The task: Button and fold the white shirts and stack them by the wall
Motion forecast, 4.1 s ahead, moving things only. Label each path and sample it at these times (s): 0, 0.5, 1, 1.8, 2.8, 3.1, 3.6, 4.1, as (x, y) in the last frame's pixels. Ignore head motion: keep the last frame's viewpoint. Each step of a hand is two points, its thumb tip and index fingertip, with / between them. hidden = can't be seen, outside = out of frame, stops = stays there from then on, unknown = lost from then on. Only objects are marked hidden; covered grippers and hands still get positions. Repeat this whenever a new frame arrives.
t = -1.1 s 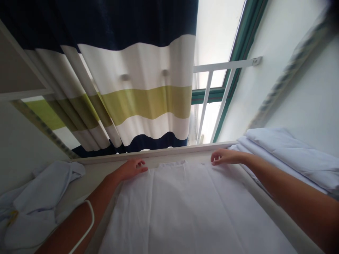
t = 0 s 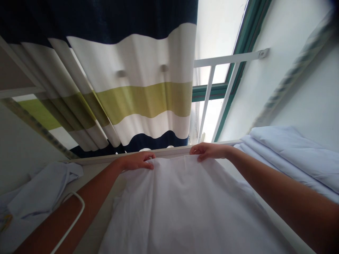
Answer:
white button-up shirt: (188, 208) (182, 208) (182, 209) (184, 215) (183, 212) (184, 218) (184, 218) (191, 222)
left hand: (154, 169)/(154, 166) (165, 167)/(159, 163) (168, 166)/(170, 161) (135, 174)/(131, 176) unknown
right hand: (199, 162)/(191, 156) (184, 166)/(183, 165) (183, 166)/(177, 162) (219, 164)/(223, 163) (213, 152)/(215, 151) (213, 194)/(210, 175) (226, 201)/(226, 182) (253, 190)/(248, 186)

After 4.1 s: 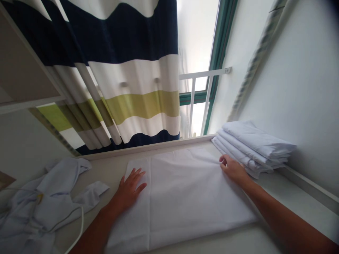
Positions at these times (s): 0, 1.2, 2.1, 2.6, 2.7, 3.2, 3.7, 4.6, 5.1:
white button-up shirt: (181, 192) (176, 196) (175, 197) (175, 197) (175, 197) (175, 197) (175, 197) (179, 192) (200, 188)
left hand: (146, 183)/(146, 173) (118, 229)/(116, 238) outside/(154, 224) (138, 236)/(139, 212) (153, 193)/(153, 178) (145, 170)/(144, 161) (131, 171)/(124, 169) (133, 175)/(129, 174) unknown
right hand: (222, 165)/(220, 163) (220, 201)/(216, 184) (202, 229)/(197, 202) (211, 208)/(210, 184) (186, 192)/(184, 173) (198, 174)/(203, 163) (188, 186)/(188, 172) outside (189, 230)/(188, 234)

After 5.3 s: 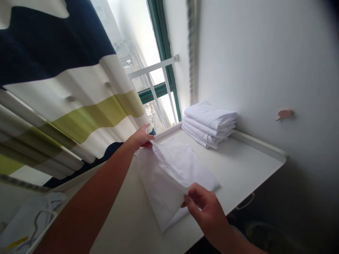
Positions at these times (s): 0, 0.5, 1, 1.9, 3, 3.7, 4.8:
white button-up shirt: (171, 176) (182, 177) stops
left hand: (157, 139)/(150, 126) (189, 140)/(186, 138) (186, 132)/(182, 131) (169, 161)/(171, 153) (160, 156)/(161, 149) (176, 185)/(179, 170) (170, 221)/(180, 197)
right hand: (183, 196)/(186, 204) (215, 179)/(215, 188) (226, 173)/(235, 183) (187, 169)/(182, 155) (176, 156)/(171, 148) (188, 169)/(178, 161) (196, 184)/(182, 174)

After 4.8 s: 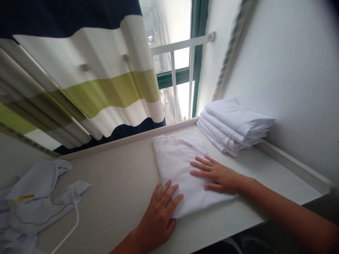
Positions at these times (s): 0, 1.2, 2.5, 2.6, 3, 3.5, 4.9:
white button-up shirt: (188, 171) (188, 171) (188, 171) (188, 171) (188, 171) (154, 199) (148, 210)
left hand: (169, 219)/(184, 198) (174, 166)/(176, 154) (161, 188)/(167, 174) (148, 195)/(156, 180) (115, 206)/(126, 194) (103, 239)/(124, 217) (106, 244)/(116, 234)
right hand: (205, 189)/(191, 174) (186, 166)/(177, 151) (184, 178)/(176, 164) (176, 181)/(168, 167) (157, 192)/(148, 177) (174, 212)/(153, 198) (167, 212)/(163, 206)

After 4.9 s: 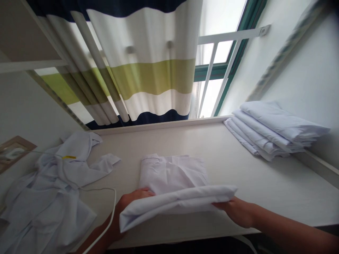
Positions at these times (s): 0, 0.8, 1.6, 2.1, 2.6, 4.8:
white button-up shirt: (176, 189) (171, 174) (168, 174) (168, 174) (168, 174) (290, 173)
left hand: (145, 206)/(150, 201) (148, 164)/(139, 180) (147, 164)/(143, 163) (163, 171)/(159, 156) (161, 172)/(157, 156) (258, 127)/(243, 132)
right hand: (206, 191)/(194, 188) (186, 158)/(183, 166) (171, 180)/(172, 159) (172, 177)/(173, 156) (173, 177)/(173, 157) (321, 189)/(301, 174)

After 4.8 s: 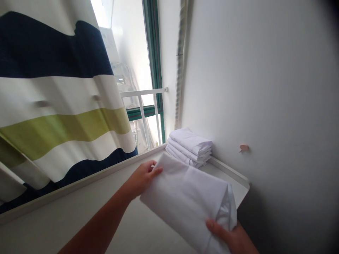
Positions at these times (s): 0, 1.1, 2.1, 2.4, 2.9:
white button-up shirt: (188, 201) (195, 134) (192, 137) stops
left hand: (165, 166)/(164, 169) (185, 125)/(186, 123) (187, 121)/(185, 125) (186, 128)/(187, 127) (171, 144)/(173, 141)
right hand: (208, 204)/(206, 189) (204, 141)/(213, 153) (204, 136)/(200, 133) (195, 150)/(195, 140) (195, 162)/(191, 151)

